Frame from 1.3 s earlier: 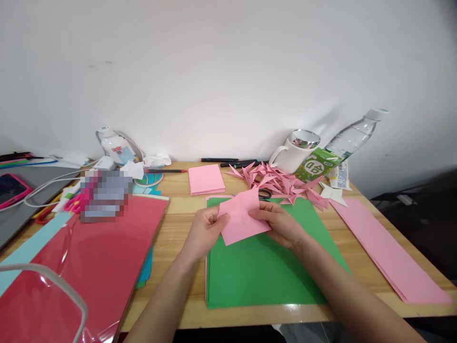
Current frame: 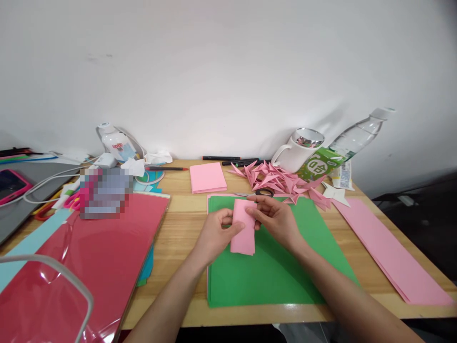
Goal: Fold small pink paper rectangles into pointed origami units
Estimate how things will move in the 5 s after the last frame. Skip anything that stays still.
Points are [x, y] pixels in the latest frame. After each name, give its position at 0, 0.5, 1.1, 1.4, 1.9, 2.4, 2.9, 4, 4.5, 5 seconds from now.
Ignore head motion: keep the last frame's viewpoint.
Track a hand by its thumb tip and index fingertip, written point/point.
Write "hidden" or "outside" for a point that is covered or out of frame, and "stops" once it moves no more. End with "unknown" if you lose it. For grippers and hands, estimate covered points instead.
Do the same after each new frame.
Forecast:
small pink paper sheet: [244, 227] [245, 227] [240, 230] [241, 230] [239, 234] [240, 235] [239, 236] [238, 236] [240, 232] [227, 206]
left hand: [252, 224]/[246, 219] [251, 221]/[249, 215] [248, 224]/[242, 219] [249, 224]/[245, 216] [250, 220]/[247, 214] [250, 222]/[248, 214] [250, 223]/[248, 217] [250, 224]/[248, 218] [251, 227]/[247, 224] [232, 204]/[230, 203]
right hand: [247, 209]/[247, 206] [250, 207]/[247, 199] [248, 213]/[245, 203] [250, 214]/[249, 202] [248, 218]/[248, 207] [250, 217]/[249, 209] [251, 218]/[250, 206] [249, 213]/[248, 209] [251, 211]/[250, 204] [242, 222]/[243, 222]

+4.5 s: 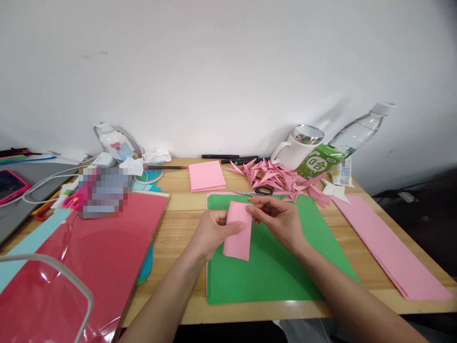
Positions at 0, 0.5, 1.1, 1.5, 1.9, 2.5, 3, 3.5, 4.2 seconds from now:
small pink paper sheet: [239, 231] [225, 204] [226, 204] [226, 205] [226, 205] [225, 205] [236, 213] [238, 225] [238, 227]
left hand: [250, 225]/[246, 223] [230, 202]/[228, 201] [229, 200]/[228, 196] [232, 202]/[229, 199] [231, 201]/[228, 199] [230, 201]/[226, 199] [241, 210]/[237, 207] [234, 205]/[231, 202] [235, 206]/[231, 205]
right hand: [249, 209]/[248, 202] [241, 220]/[242, 220] [243, 220]/[245, 225] [245, 218]/[248, 225] [246, 218]/[246, 223] [245, 218]/[246, 224] [244, 215]/[243, 218] [241, 219]/[246, 229] [239, 220]/[245, 230]

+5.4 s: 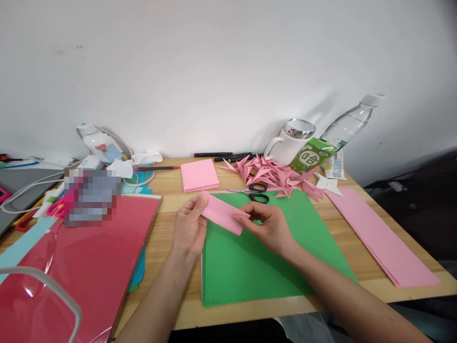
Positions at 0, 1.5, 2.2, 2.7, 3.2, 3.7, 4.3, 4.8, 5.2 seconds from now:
small pink paper sheet: [224, 213] [234, 223] [228, 225] [231, 225] [237, 224] [233, 224] [233, 225] [238, 235] [243, 231]
left hand: [210, 195]/[208, 196] [213, 219]/[216, 222] [228, 227]/[228, 230] [224, 227]/[227, 228] [233, 232]/[230, 227] [216, 232]/[219, 227] [212, 235]/[212, 234] [215, 232]/[214, 227] [209, 214]/[209, 211]
right hand: [234, 217]/[237, 222] [246, 216]/[243, 217] [235, 232]/[235, 237] [245, 229]/[243, 238] [260, 231]/[256, 238] [255, 231]/[257, 239] [240, 216]/[239, 211] [231, 231]/[234, 222] [229, 214]/[234, 212]

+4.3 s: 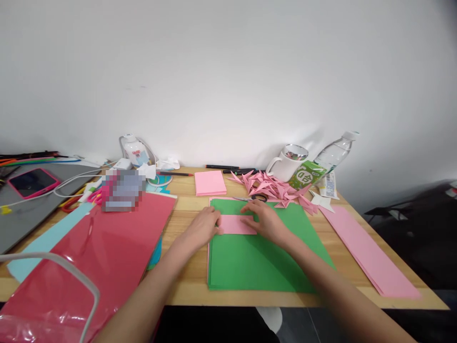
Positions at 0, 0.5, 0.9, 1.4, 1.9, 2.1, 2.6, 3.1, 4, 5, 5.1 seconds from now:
small pink paper sheet: [237, 225] [241, 233] [246, 230] [246, 228] [245, 227] [244, 226] [230, 207] [227, 206] [224, 200] [220, 201] [220, 202]
left hand: [219, 231]/[219, 230] [222, 229]/[221, 225] [218, 213]/[217, 212] [145, 185]/[123, 162] [147, 181]/[119, 153] [148, 179]/[124, 152] [227, 207]/[220, 204] [230, 214]/[224, 191] [228, 215]/[223, 189] [219, 200]/[219, 199] [219, 200]/[219, 198]
right hand: [243, 217]/[242, 214] [235, 230]/[238, 222] [235, 214]/[239, 214] [234, 212]/[236, 216] [235, 209]/[235, 214] [235, 209]/[235, 213] [237, 193]/[228, 193] [228, 197]/[216, 198] [223, 210]/[218, 194] [233, 196]/[231, 208] [232, 197]/[227, 204]

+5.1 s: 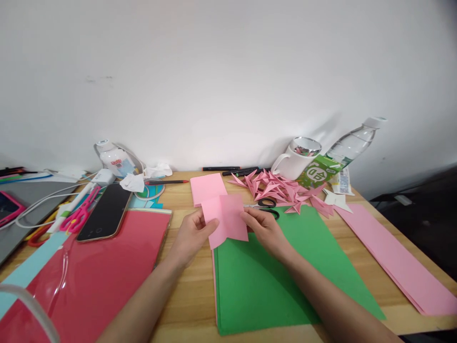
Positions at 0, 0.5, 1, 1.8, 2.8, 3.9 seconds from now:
small pink paper sheet: [225, 219] [224, 225] [223, 221] [219, 212] [227, 208] [234, 213]
left hand: [223, 219]/[223, 213] [225, 223]/[225, 220] [222, 219]/[222, 212] [208, 206]/[216, 203] [228, 225]/[228, 213] [229, 224]/[228, 220]
right hand: [239, 213]/[233, 220] [234, 226]/[229, 221] [241, 217]/[236, 215] [240, 225]/[227, 228] [232, 228]/[235, 222] [228, 231]/[232, 217]

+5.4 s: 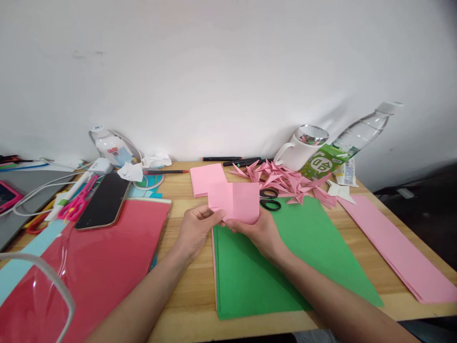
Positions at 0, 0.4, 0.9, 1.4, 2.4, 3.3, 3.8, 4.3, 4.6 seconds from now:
small pink paper sheet: [233, 203] [233, 203] [232, 204] [230, 205] [233, 204] [216, 191] [229, 203] [238, 195] [232, 200]
left hand: [229, 213]/[229, 211] [229, 214]/[227, 212] [229, 215]/[225, 216] [227, 213]/[225, 213] [235, 220]/[229, 209] [217, 204]/[212, 200] [222, 219]/[223, 214] [208, 198]/[204, 196] [235, 216]/[233, 225]
right hand: [227, 221]/[233, 214] [227, 222]/[233, 215] [228, 223]/[233, 213] [227, 223]/[233, 209] [234, 220]/[240, 207] [236, 218]/[239, 201] [230, 222]/[234, 208] [235, 215]/[239, 209] [230, 217]/[230, 214]

